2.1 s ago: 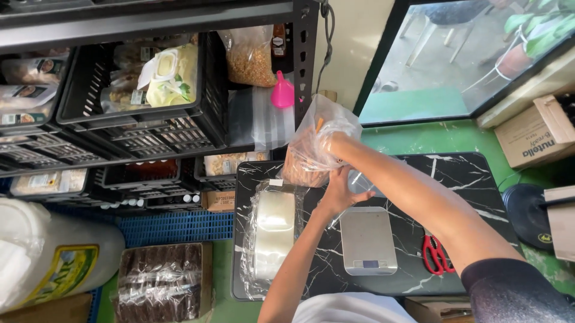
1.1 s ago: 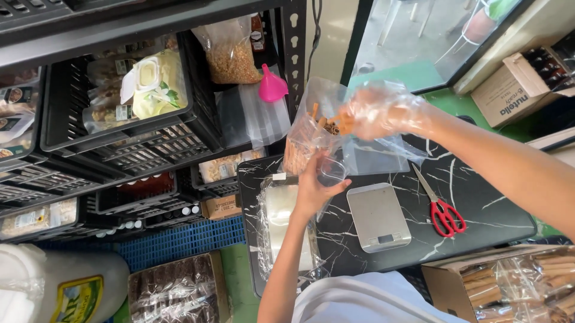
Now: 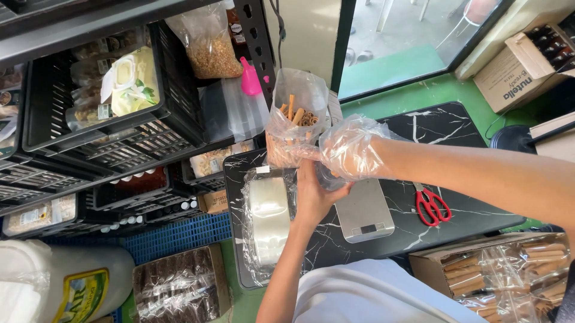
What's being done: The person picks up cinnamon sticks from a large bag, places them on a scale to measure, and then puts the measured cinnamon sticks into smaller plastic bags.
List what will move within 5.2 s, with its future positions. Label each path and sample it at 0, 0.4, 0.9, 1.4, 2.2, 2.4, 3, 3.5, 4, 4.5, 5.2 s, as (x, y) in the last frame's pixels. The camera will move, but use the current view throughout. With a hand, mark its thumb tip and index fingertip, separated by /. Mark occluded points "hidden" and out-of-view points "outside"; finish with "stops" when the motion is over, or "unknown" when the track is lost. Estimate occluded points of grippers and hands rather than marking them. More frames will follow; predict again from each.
small clear plastic bag: (332, 178) (332, 178) (329, 174) (305, 180) (293, 186) (293, 191) (309, 175) (321, 172) (322, 180) stops
small bunch of cinnamon sticks: (331, 158) (335, 175) (330, 169) (306, 174) (288, 180) (287, 185) (307, 168) (329, 144) (325, 150) (322, 149) (316, 154)
bunch of cinnamon sticks: hidden hidden hidden hidden hidden hidden (310, 103) (338, 159) (340, 164) (336, 164) (325, 172)
left hand: (354, 185)/(315, 147) (353, 184)/(314, 148) (349, 186)/(316, 155) (330, 191)/(292, 163) (315, 193)/(279, 167) (317, 197)/(280, 170) (327, 184)/(296, 159) (340, 184)/(306, 153) (341, 194)/(314, 161) (336, 193)/(315, 163) (332, 192)/(315, 163)
right hand: (377, 132)/(363, 120) (350, 148)/(322, 131) (337, 149)/(295, 144) (297, 115)/(294, 115) (298, 156)/(298, 148) (301, 156)/(304, 137) (323, 104)/(331, 99) (349, 162)/(350, 153) (354, 163)/(350, 160) (352, 159)/(343, 157) (342, 166)/(331, 166)

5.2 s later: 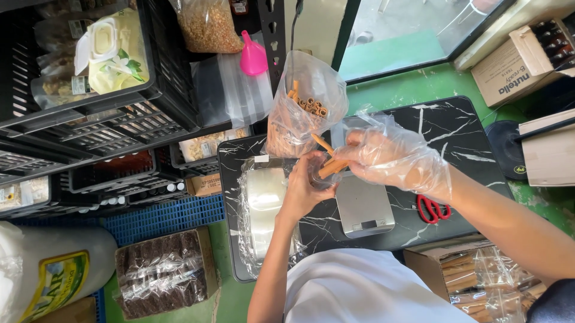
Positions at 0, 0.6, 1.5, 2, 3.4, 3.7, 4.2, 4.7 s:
small clear plastic bag: (323, 174) (329, 179) (327, 196) (342, 213) (360, 234) (360, 227) stops
small bunch of cinnamon sticks: (323, 145) (322, 140) (332, 157) (342, 176) hidden hidden hidden hidden
bunch of cinnamon sticks: (335, 166) (328, 170) (325, 187) (344, 215) (362, 235) (362, 231) stops
left hand: (338, 187)/(322, 155) (341, 184)/(324, 156) (336, 188)/(329, 156) (331, 194)/(353, 171) (365, 245)/(369, 227) (363, 241)/(363, 225) (365, 236)/(355, 235) (367, 239)/(360, 235)
right hand: (354, 161)/(341, 160) (318, 151)/(309, 136) (339, 133)/(333, 127) (345, 159)/(340, 157) (369, 190)/(359, 191) (365, 195)/(364, 196) (356, 187)/(359, 195) (363, 189)/(358, 190)

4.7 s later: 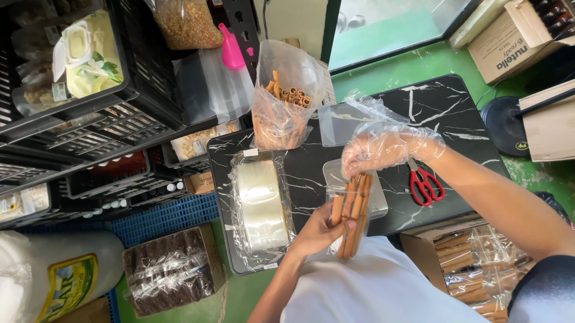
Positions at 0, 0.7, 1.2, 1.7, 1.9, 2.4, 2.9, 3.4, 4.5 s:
left hand: (355, 223)/(347, 220) (355, 222)/(348, 223) (361, 224)/(352, 222) (363, 229)/(353, 216) (364, 225)/(353, 213) (359, 216)/(342, 222) (368, 218)/(350, 218) (363, 216)/(350, 214) (363, 225)/(349, 225)
right hand: (346, 174)/(343, 175) (343, 180)/(339, 180) (362, 185)/(368, 185) (368, 174)/(361, 172) (365, 167)/(360, 169) (357, 157)/(360, 163) (375, 164)/(368, 166) (361, 177)/(363, 178) (358, 196)/(358, 187)

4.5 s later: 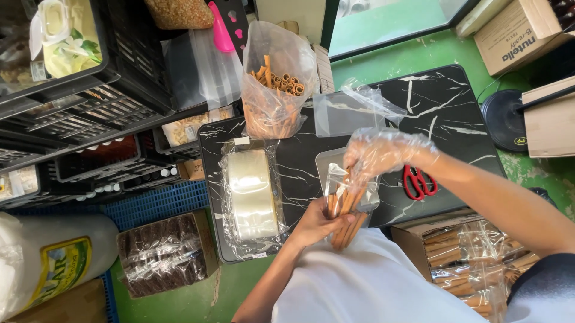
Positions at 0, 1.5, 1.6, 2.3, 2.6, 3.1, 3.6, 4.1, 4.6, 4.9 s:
small clear plastic bag: (349, 205) (351, 203) (352, 203) (346, 200) (342, 195) (350, 196) (346, 205) (346, 209) (353, 206) (349, 201)
left hand: (353, 218)/(339, 218) (357, 216)/(349, 213) (354, 216)/(346, 213) (351, 213)/(344, 206) (337, 191)/(345, 176) (364, 223)/(340, 170) (352, 229)/(355, 179) (348, 217)/(361, 186) (350, 219)/(365, 189) (349, 224)/(353, 195)
right hand: (350, 188)/(350, 179) (361, 157)/(363, 158) (353, 164)/(356, 166) (361, 141)/(348, 136) (369, 142)/(361, 145) (364, 156)/(358, 159) (369, 163)/(361, 166) (348, 190)/(333, 181) (370, 179)/(365, 177) (368, 177)/(368, 175)

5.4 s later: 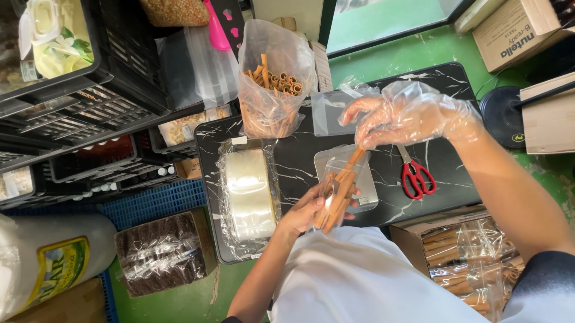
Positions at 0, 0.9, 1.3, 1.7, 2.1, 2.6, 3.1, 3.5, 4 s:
small clear plastic bag: (338, 191) (342, 205) (345, 206) (347, 205) (347, 211) (342, 217) (339, 216) (341, 218) (345, 209)
bunch of cinnamon sticks: (337, 197) (342, 209) (345, 210) (346, 208) (346, 214) (341, 219) (339, 219) (340, 218) (343, 209)
left hand: (325, 202)/(351, 182) (338, 219)/(342, 200) (342, 222)/(344, 221) (332, 214)/(341, 188) (344, 215)/(347, 192) (348, 214)/(347, 216) (351, 221)/(341, 221) (359, 228)/(348, 218) (347, 227)/(354, 202)
right hand: (359, 150)/(366, 152) (352, 171)/(354, 171) (352, 174)/(349, 174) (355, 176)/(353, 178) (356, 187)/(351, 184) (354, 194)/(355, 197) (355, 198)/(356, 192) (339, 208)/(336, 208) (359, 208)/(349, 216)

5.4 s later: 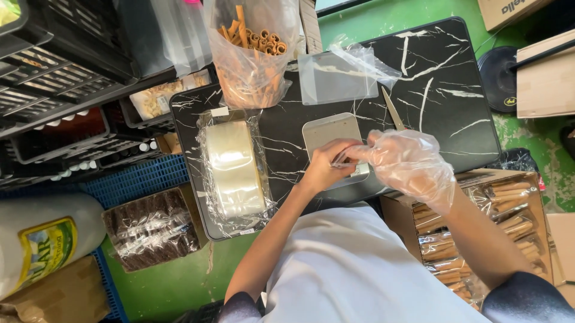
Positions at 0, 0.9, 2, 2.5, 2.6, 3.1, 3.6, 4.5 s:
small clear plastic bag: (346, 161) (349, 149) stops
bunch of cinnamon sticks: (342, 161) (350, 149) stops
left hand: (355, 162)/(359, 144) (314, 187)/(304, 152) (310, 201)/(299, 167) (313, 202)/(303, 168) (313, 202)/(304, 168) (306, 208)/(295, 180) (281, 222)/(266, 199) (271, 215)/(260, 195)
right hand: (366, 159)/(364, 158) (424, 143)/(407, 136) (393, 138)/(381, 137) (393, 147)/(386, 142) (393, 146)/(386, 141) (313, 53)/(299, 56) (223, 50)/(232, 54) (201, 8)/(230, 28)

